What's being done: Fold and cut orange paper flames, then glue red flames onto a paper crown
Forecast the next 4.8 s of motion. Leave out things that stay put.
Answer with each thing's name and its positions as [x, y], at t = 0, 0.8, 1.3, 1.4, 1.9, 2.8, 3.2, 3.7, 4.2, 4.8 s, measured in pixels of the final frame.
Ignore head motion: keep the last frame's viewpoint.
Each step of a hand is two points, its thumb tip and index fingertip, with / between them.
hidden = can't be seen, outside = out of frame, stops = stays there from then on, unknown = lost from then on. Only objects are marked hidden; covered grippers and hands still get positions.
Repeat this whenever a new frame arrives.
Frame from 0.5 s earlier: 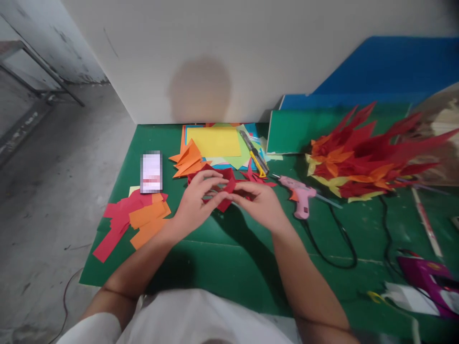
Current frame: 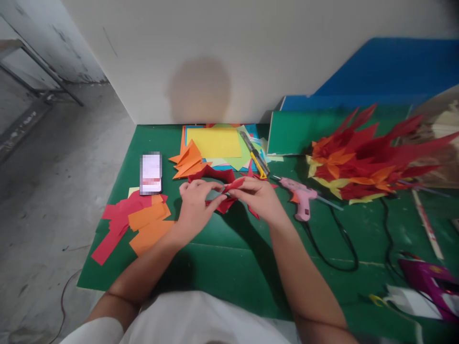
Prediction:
red paper crown: [214, 188] [213, 188] [213, 187] [213, 188] [212, 188] [211, 188] [211, 188] [210, 186] [211, 176] [211, 176]
left hand: [224, 194]/[222, 190] [220, 203]/[222, 199] [223, 201]/[221, 199] [223, 200]/[221, 200] [219, 199]/[220, 201] [214, 200]/[213, 203] [215, 200]/[214, 202] [211, 193]/[217, 197] [217, 186]/[221, 193] [205, 181]/[209, 184]
right hand: [228, 191]/[227, 191] [229, 191]/[224, 194] [224, 194]/[227, 203] [225, 195]/[226, 203] [224, 196]/[222, 200] [224, 198]/[213, 184] [222, 201]/[215, 191] [222, 198]/[218, 193] [226, 191]/[224, 194] [214, 185]/[213, 186]

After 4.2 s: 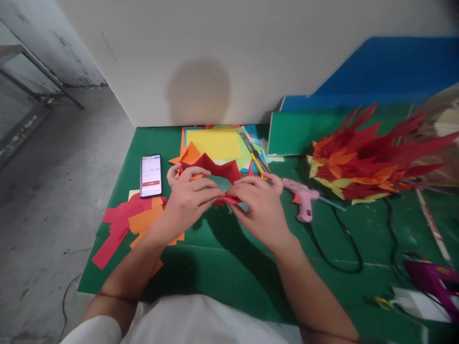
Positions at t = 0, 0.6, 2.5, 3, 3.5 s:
left hand: [217, 189]/[221, 195] [205, 184]/[209, 186] unknown
right hand: [227, 194]/[225, 197] [214, 187]/[213, 188] [280, 190]/[273, 187] [267, 196]/[262, 194] [261, 202]/[260, 194]

